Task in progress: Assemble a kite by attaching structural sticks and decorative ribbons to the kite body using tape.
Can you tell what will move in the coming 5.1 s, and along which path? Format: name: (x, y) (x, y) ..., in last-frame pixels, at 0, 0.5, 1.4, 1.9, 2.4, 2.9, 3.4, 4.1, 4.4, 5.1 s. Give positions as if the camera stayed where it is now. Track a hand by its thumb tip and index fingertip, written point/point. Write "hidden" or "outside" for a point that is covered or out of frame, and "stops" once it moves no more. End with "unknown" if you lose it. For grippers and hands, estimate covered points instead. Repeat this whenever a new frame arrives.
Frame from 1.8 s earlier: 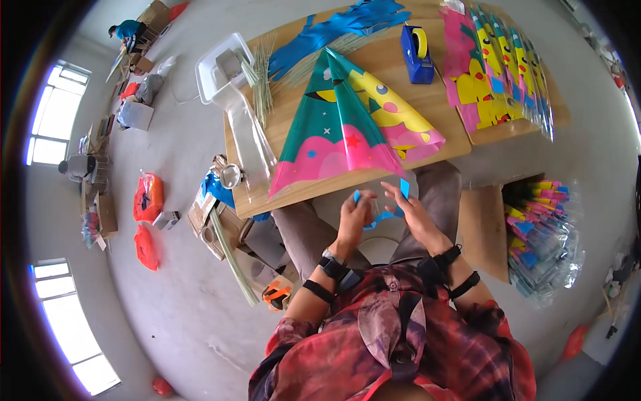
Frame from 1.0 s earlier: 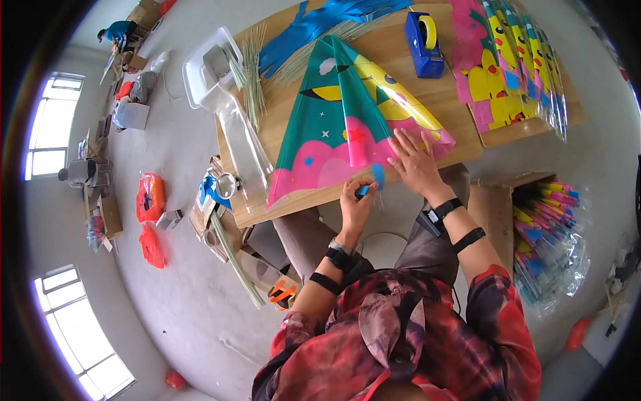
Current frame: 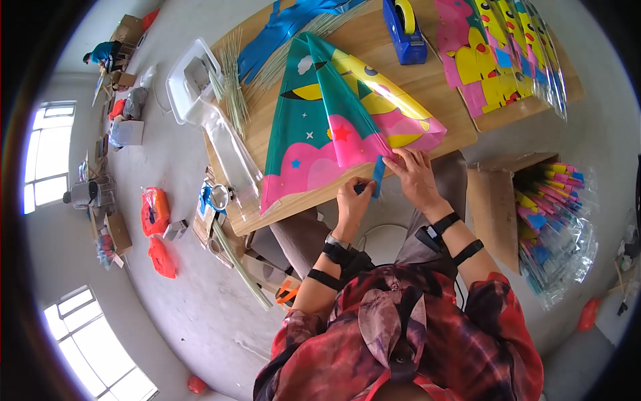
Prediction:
narrow blue ribbon: (379, 175) (381, 173) (382, 168) (382, 169) (387, 167) (385, 168) (382, 169) (401, 160) (383, 163) (383, 164)
left hand: (373, 182)/(370, 184) (371, 190)/(378, 164) (370, 189)/(380, 164) (370, 189)/(379, 164) (372, 189)/(381, 165) (371, 190)/(379, 166) (371, 191)/(381, 167) (381, 184)/(393, 161) (371, 186)/(379, 163) (372, 185)/(379, 162)
right hand: (401, 173)/(387, 158) (403, 172)/(388, 159) (407, 167)/(395, 144) (408, 165)/(396, 145) (430, 47)/(431, 42) (420, 38)/(422, 46) (422, 48)/(426, 58) (440, 68)/(447, 71) (460, 56)/(456, 63) (407, 151)/(391, 160)

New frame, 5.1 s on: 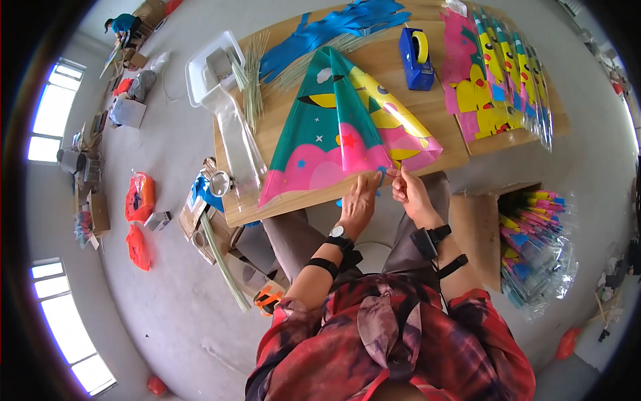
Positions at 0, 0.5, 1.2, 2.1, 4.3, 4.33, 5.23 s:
narrow blue ribbon: (382, 175) (380, 176) (381, 175) (382, 175) (373, 188) stops
narrow blue ribbon: hidden hidden hidden hidden (348, 200) (341, 204) (299, 200)
left hand: (368, 194)/(378, 172) (368, 194)/(378, 173) (369, 196)/(378, 173) (371, 198)/(381, 186) (348, 189)/(360, 180) (340, 189)/(357, 181) (302, 207)/(313, 212)
right hand: (405, 165)/(389, 172) (399, 163)/(386, 169) (394, 165)/(384, 169) (395, 168)/(387, 169) (383, 163)/(390, 149) (380, 163)/(387, 148) (290, 183)/(292, 180)

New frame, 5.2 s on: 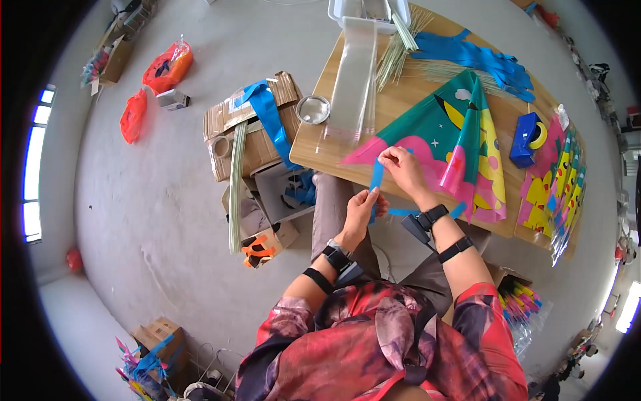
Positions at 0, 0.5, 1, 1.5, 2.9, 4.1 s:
narrow blue ribbon: (377, 180) (369, 180) (372, 187) (365, 181) stops
left hand: (376, 189)/(382, 199) (372, 187)/(378, 198) (372, 168)/(365, 162) (364, 166)/(359, 169) stops
right hand: (381, 160)/(382, 158) (367, 159)/(373, 159) (368, 159)/(374, 156) (365, 158)/(373, 156) (374, 149)/(372, 153) (381, 144)/(382, 144)

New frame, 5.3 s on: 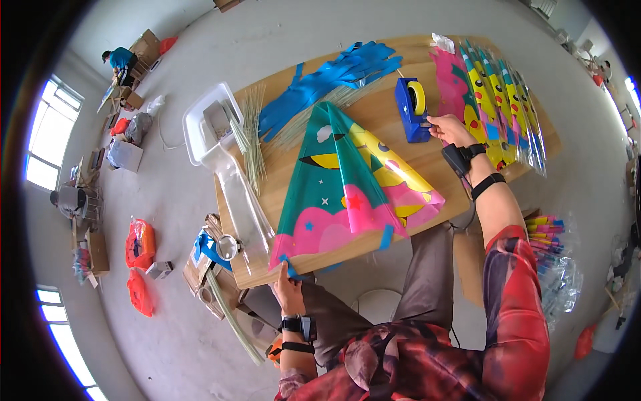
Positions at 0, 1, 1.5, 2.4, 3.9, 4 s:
narrow blue ribbon: (290, 270) (294, 270) (301, 261) (306, 260) (309, 257) (310, 257)
left hand: (284, 263)/(282, 264) (283, 263)/(284, 265) (291, 256)/(293, 259) (293, 255)/(295, 259) (295, 252)/(294, 254) (296, 251)/(293, 253)
right hand: (426, 117)/(428, 123) (427, 146)/(432, 149) (320, 204)/(314, 214) (294, 238)/(291, 249) stops

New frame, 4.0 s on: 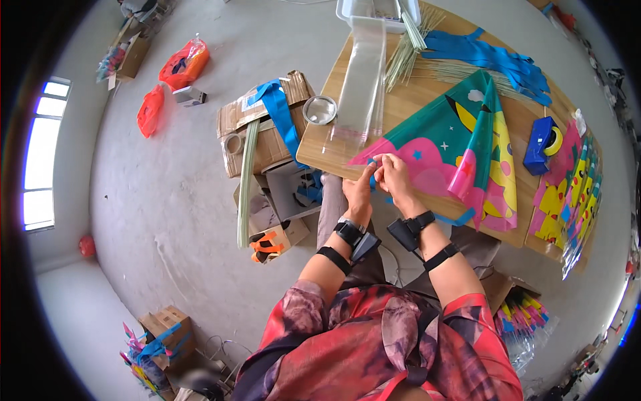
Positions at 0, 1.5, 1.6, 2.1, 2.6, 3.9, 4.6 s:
colorful Pikachu kite: (460, 149) (460, 149) (460, 149) (460, 149) (461, 147) (476, 143) (466, 140)
narrow blue ribbon: (373, 179) (370, 176) (373, 177) (387, 186) stops
left hand: (371, 165)/(362, 165) (369, 162)/(360, 158) (371, 161)/(363, 157) (354, 171)/(346, 162) (364, 141)/(363, 138) (429, 161)/(430, 154) (361, 138)/(350, 118)
right hand: (385, 154)/(374, 157) (366, 147)/(384, 132) (369, 148)/(387, 133) (445, 165)/(454, 159) (465, 188)/(476, 186) (502, 187)/(505, 184) (473, 196)/(486, 183)

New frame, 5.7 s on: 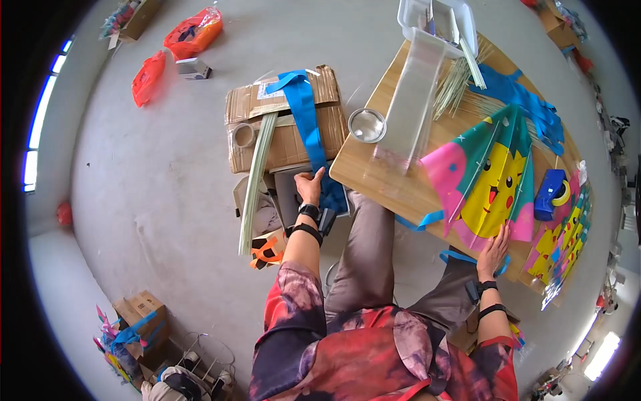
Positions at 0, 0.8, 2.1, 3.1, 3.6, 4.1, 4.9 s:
wide blue ribbon: (312, 145) (304, 150) (281, 26) (368, 339) (465, 320) (462, 305) (452, 285)
left hand: (318, 169)/(307, 177) (301, 170)/(306, 171) (247, 1)/(258, 4) (338, 354)/(355, 344) (472, 327)/(452, 327) (437, 328)/(438, 302) (448, 275)/(442, 275)
right hand: (492, 236)/(502, 224) (492, 236)/(502, 224) (488, 238)/(500, 225) (471, 292)/(463, 275) (492, 306)/(465, 294) (488, 298)/(473, 283) (467, 285)/(457, 281)

